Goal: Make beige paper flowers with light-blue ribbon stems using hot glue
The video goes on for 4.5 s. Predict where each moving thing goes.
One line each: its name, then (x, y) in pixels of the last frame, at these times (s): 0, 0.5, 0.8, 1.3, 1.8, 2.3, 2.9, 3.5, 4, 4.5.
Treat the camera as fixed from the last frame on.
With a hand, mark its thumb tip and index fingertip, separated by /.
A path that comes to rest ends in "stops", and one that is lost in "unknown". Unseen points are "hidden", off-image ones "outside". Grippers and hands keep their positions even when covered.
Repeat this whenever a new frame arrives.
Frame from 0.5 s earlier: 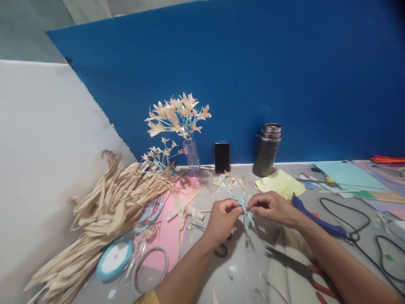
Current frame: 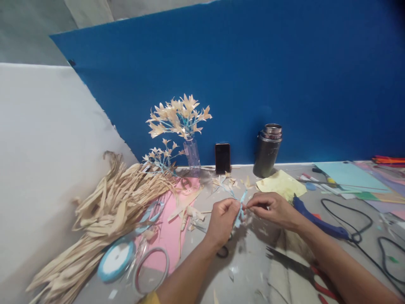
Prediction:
beige flower sprig with light-blue stems: (241, 201) (240, 199) (240, 198) (238, 198) (227, 194) (242, 203) (229, 193) (228, 194) (234, 199) (239, 199)
left hand: (242, 200)/(246, 212) (246, 206)/(241, 212) (244, 207)/(242, 218) (242, 202)/(240, 219) (229, 196)/(229, 213) (246, 216)/(238, 230) (230, 197)/(231, 214) (231, 196)/(236, 209) (240, 203)/(242, 216) (245, 206)/(252, 219)
right hand: (253, 208)/(246, 211) (252, 207)/(245, 212) (254, 205)/(248, 210) (253, 208)/(247, 212) (245, 208)/(240, 208) (254, 206)/(256, 211) (239, 214)/(246, 222) (241, 203)/(243, 212) (238, 208)/(240, 204) (243, 196)/(246, 207)

